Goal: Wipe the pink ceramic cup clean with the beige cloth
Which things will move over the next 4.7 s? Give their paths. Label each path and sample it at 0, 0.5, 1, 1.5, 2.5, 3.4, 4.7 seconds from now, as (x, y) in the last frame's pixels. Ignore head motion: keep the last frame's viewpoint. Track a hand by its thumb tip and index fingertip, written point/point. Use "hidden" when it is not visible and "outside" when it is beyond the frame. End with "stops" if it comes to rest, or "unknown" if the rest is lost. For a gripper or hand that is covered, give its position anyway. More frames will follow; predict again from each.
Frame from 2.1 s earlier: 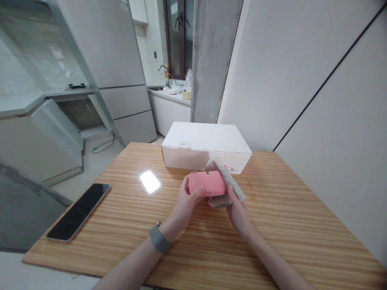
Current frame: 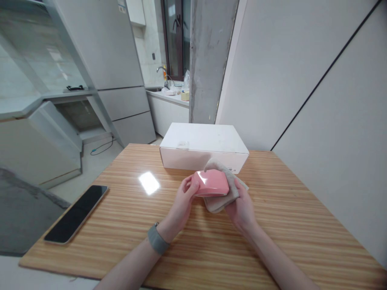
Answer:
pink ceramic cup: (210, 183) (204, 185) (208, 185) (211, 186) (213, 196) (206, 192) (206, 186)
left hand: (196, 181)/(198, 176) (200, 185)/(196, 175) (194, 180)/(200, 174) (202, 184)/(206, 178) (212, 197)/(202, 177) (200, 185)/(211, 184) (198, 179)/(202, 178)

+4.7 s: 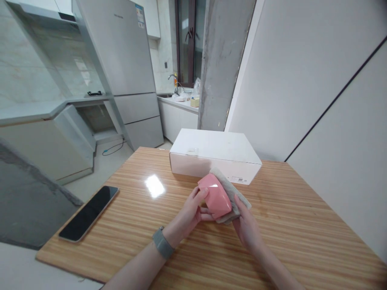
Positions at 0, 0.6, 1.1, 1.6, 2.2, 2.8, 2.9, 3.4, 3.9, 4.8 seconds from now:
beige cloth: (232, 197) (233, 195) (235, 196) (235, 196) (235, 193) (237, 191) (237, 192) (235, 192) (237, 189) (233, 194)
left hand: (208, 189)/(211, 187) (209, 191)/(203, 182) (212, 195)/(208, 186) (209, 192)/(204, 180) (218, 204)/(207, 183) (212, 194)/(208, 182) (210, 194)/(212, 189) (223, 210)/(206, 182) (215, 199)/(210, 183) (223, 212)/(204, 181)
right hand: (234, 193)/(224, 189) (237, 192)/(227, 188) (237, 193)/(227, 189) (238, 193)/(229, 189) (239, 193)/(229, 188) (240, 191)/(230, 187) (240, 191)/(231, 188) (238, 192)/(229, 188) (242, 191)/(232, 186) (236, 193)/(224, 187)

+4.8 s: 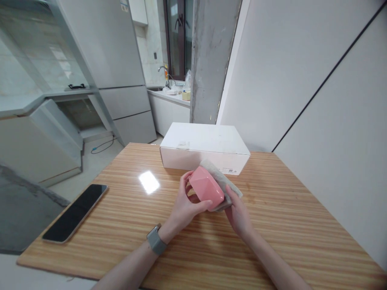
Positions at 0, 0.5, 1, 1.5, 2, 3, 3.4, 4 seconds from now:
pink ceramic cup: (206, 188) (206, 188) (208, 191) (204, 187) (204, 185) (197, 183) (194, 181) (191, 179)
beige cloth: (222, 184) (224, 189) (224, 188) (223, 190) (224, 189) (223, 187) (227, 184) (225, 198)
left hand: (213, 201)/(195, 173) (211, 206)/(196, 169) (214, 204)/(195, 169) (208, 192)/(193, 172) (211, 198)/(189, 168) (206, 193)/(184, 163) (204, 191)/(183, 161) (202, 190)/(186, 163)
right hand: (225, 182)/(214, 178) (227, 182)/(216, 179) (227, 181)/(215, 178) (226, 185)/(215, 182) (231, 180)/(220, 176) (236, 178)/(228, 172) (242, 176)/(235, 170) (244, 187)/(233, 180)

